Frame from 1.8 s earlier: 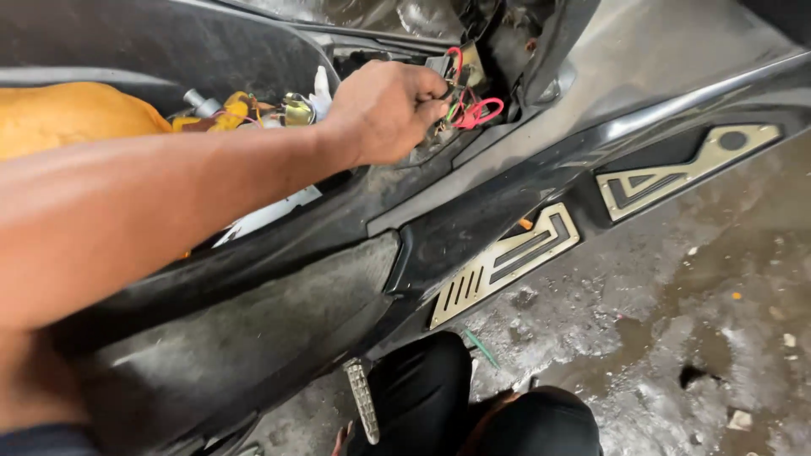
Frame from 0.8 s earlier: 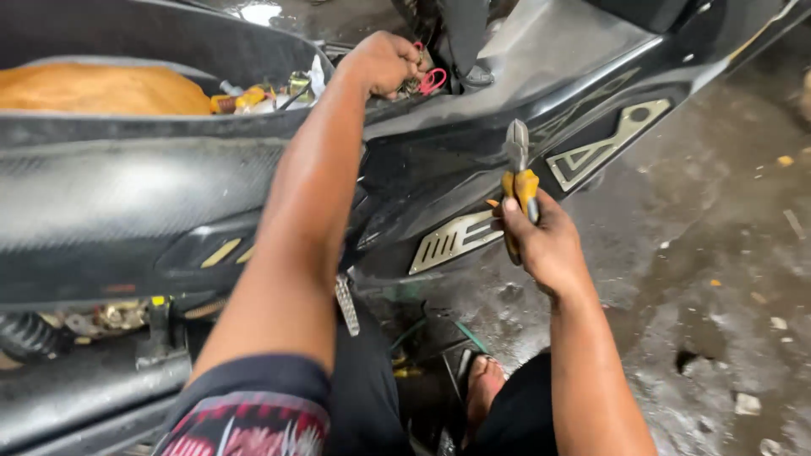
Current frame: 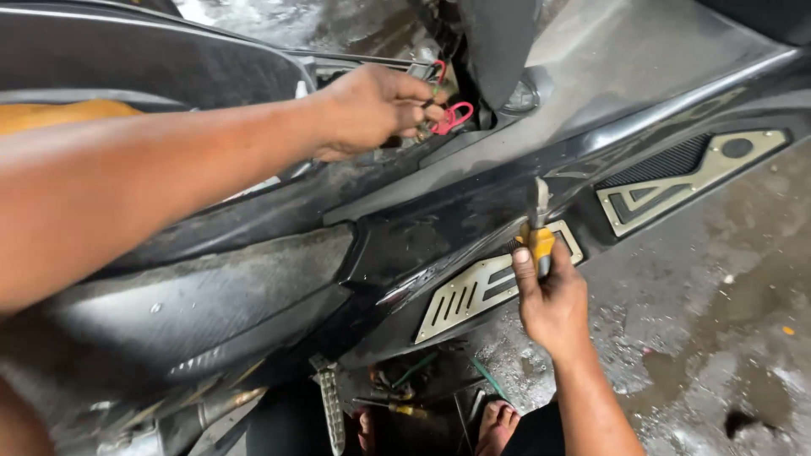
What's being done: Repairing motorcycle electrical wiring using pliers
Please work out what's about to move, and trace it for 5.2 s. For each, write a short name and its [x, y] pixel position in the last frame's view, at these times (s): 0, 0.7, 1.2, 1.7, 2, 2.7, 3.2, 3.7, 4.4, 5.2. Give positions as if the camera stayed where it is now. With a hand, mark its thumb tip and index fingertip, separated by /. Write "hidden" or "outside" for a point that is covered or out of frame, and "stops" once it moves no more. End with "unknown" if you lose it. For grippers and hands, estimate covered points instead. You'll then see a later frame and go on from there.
yellow-handled cutting pliers: [539, 238] [497, 162] [529, 176] [525, 181] [534, 175] [489, 172] [486, 159] [486, 161] [488, 162] [491, 138]
left hand: [437, 121]/[447, 112] [423, 111]/[440, 118] [436, 105]/[434, 98] [435, 105]/[415, 100] [404, 93]/[369, 99] [440, 121]/[431, 118] [434, 119]/[407, 125] [436, 120]/[416, 126] [440, 119]/[427, 118] [435, 113]/[431, 118]
right hand: [524, 254]/[527, 239] [497, 195]/[519, 143] [521, 205]/[538, 157] [522, 210]/[534, 165] [523, 206]/[541, 165] [499, 205]/[514, 148] [492, 198]/[509, 137] [494, 198]/[509, 138] [489, 186]/[502, 169] [503, 162]/[511, 114]

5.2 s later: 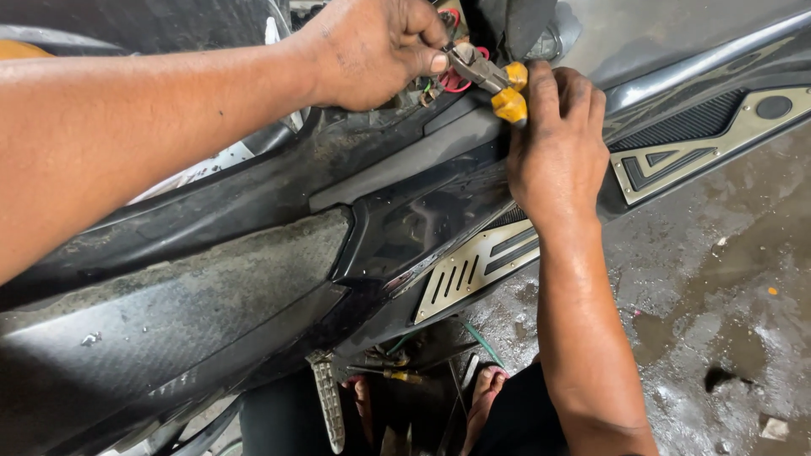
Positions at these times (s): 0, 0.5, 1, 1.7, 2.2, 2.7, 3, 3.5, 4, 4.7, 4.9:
yellow-handled cutting pliers: [511, 92] [510, 95] [510, 93] [509, 92] [508, 95] [509, 101] [507, 97] [503, 98] [504, 99] [499, 105] [505, 106]
bundle of red, green and black wires: [454, 70] [453, 73] [452, 75] [452, 76] [454, 76] [453, 74] [455, 72] [466, 67] [458, 69] [454, 49] [456, 52]
left hand: [443, 60]/[438, 67] [442, 62]/[440, 69] [443, 63]/[437, 71] [444, 65]/[431, 73] [443, 61]/[433, 75] [449, 59]/[451, 84] [449, 53]/[450, 83] [469, 76]/[434, 81] [475, 66]/[423, 75] [482, 73]/[449, 73] [481, 78]/[455, 78]
right hand: [522, 123]/[539, 62] [526, 118]/[535, 68] [529, 122]/[531, 61] [525, 120]/[527, 68] [519, 121]/[529, 77] [519, 129]/[530, 88] [521, 131]/[530, 74] [505, 123]/[521, 82] [501, 127]/[508, 93] [505, 141]/[513, 109] [507, 143]/[517, 109]

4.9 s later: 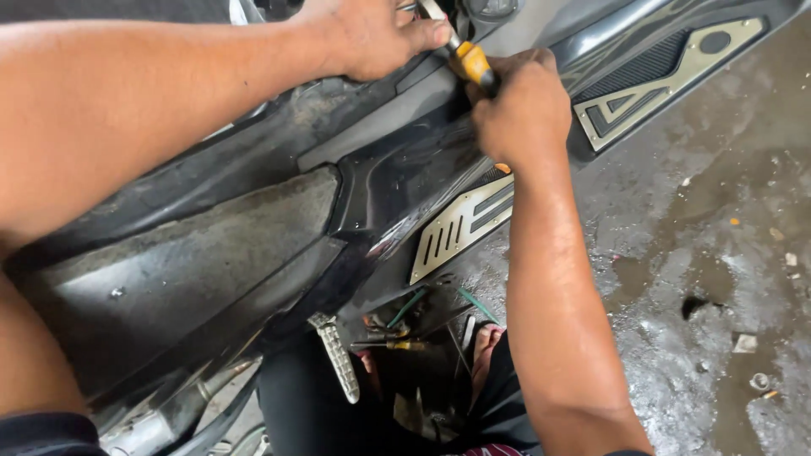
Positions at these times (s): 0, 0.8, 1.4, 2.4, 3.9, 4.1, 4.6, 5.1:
yellow-handled cutting pliers: [470, 58] [510, 97] [465, 61] [456, 55] [465, 82] [471, 81] [463, 76] [463, 96]
bundle of red, green and black wires: [417, 7] [426, 18] [403, 17] [414, 30] [419, 17] [420, 18] [428, 17] [420, 32]
left hand: [445, 32]/[419, 36] [423, 6]/[409, 35] outside/[382, 4] outside/[390, 27] outside/[402, 25] [422, 10]/[413, 18] [450, 56]/[382, 27] [455, 77]/[401, 50]
right hand: [476, 94]/[481, 61] [499, 128]/[532, 77] [488, 118]/[498, 28] [477, 95]/[485, 13] [447, 103]/[453, 115] [459, 101]/[461, 111] [446, 99]/[469, 85] [444, 119]/[473, 124]

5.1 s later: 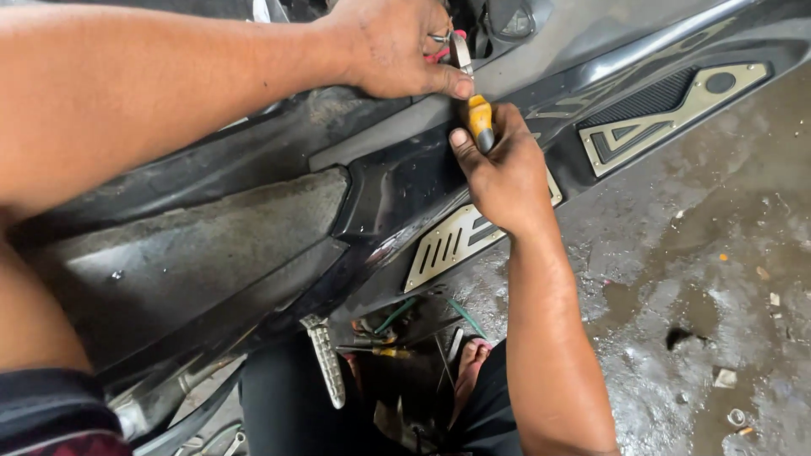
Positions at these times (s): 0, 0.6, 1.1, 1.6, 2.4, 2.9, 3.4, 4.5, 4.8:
yellow-handled cutting pliers: [479, 113] [479, 123] [631, 141] [585, 197] [579, 200] [591, 197] [601, 193] [599, 206] [575, 205]
bundle of red, green and black wires: [442, 47] [452, 47] [437, 28] [427, 44] [428, 43] [429, 39] [406, 29] [425, 42] [431, 41]
left hand: [472, 94]/[421, 63] [474, 97]/[448, 87] [462, 52]/[411, 43] [418, 52]/[407, 35] [413, 28]/[415, 25] [407, 41]/[406, 40] [400, 23]/[398, 19] [411, 4]/[422, 7] outside/[413, 14]
right hand: [458, 134]/[485, 141] [451, 147]/[472, 122] [586, 140]/[595, 135] [565, 202]/[577, 195] [558, 206]/[566, 203] [566, 206]/[579, 200] [582, 205]/[595, 194] [578, 216]/[587, 212] [558, 219]/[570, 207]

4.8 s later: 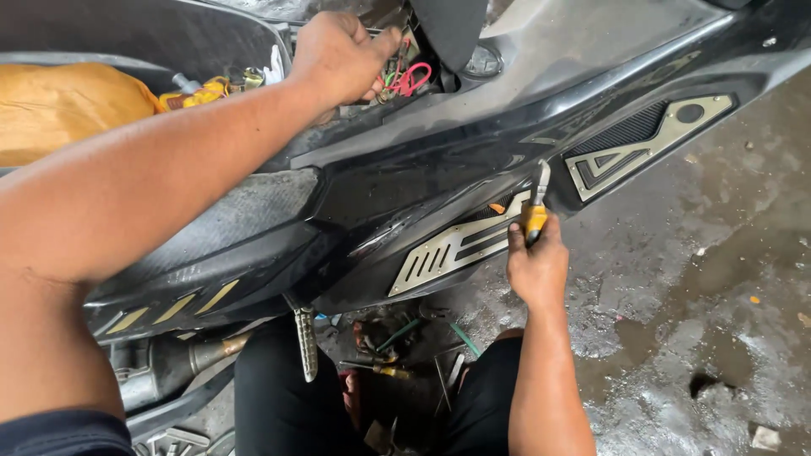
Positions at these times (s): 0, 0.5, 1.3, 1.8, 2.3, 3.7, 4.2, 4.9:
yellow-handled cutting pliers: [533, 217] [505, 222] [475, 142] [448, 116] [440, 116] [584, 208] stops
left hand: [397, 33]/[367, 57] [377, 58]/[373, 62] [385, 94]/[376, 108] [387, 95]/[381, 110] [388, 96]/[383, 107] [284, 25]/[317, 5] [300, 58]/[314, 53] [378, 86]/[379, 77]
right hand: [516, 228]/[531, 219] [490, 231]/[508, 215] [477, 169]/[496, 113] [456, 143]/[460, 82] [450, 140]/[455, 88] [568, 205]/[575, 206] [559, 203]/[566, 204] [563, 202]/[571, 197]

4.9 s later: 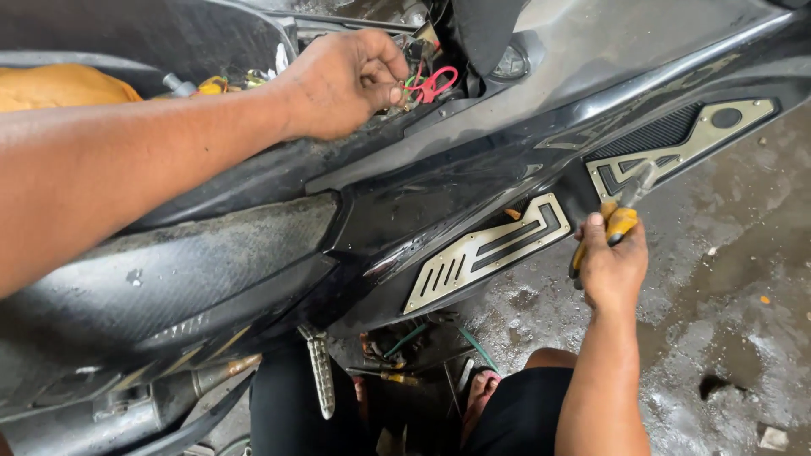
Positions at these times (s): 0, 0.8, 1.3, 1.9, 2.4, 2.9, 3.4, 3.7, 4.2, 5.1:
yellow-handled cutting pliers: [616, 222] [455, 107] [440, 113] [459, 104] [472, 97] [462, 92] [469, 102] [446, 106] [451, 99] [481, 127]
bundle of red, green and black wires: [423, 84] [435, 86] [440, 77] [432, 78] [438, 81] [434, 76] [432, 76] [429, 76] [437, 72] [446, 76]
left hand: [399, 95]/[400, 85] [411, 104]/[424, 79] [414, 107]/[411, 115] [411, 95]/[424, 104] [423, 95]/[426, 102] [406, 98]/[428, 109] [419, 85]/[417, 98] [410, 87]/[401, 97] [425, 107]/[382, 83] [432, 87]/[435, 105]
right hand: [595, 217]/[603, 211] [443, 117]/[450, 87] [454, 132]/[451, 90] [454, 120]/[452, 87] [448, 96]/[462, 83] [448, 109]/[451, 86] [434, 88]/[440, 80] [430, 105]/[433, 90] [446, 102]/[453, 77] [483, 155]/[495, 98]

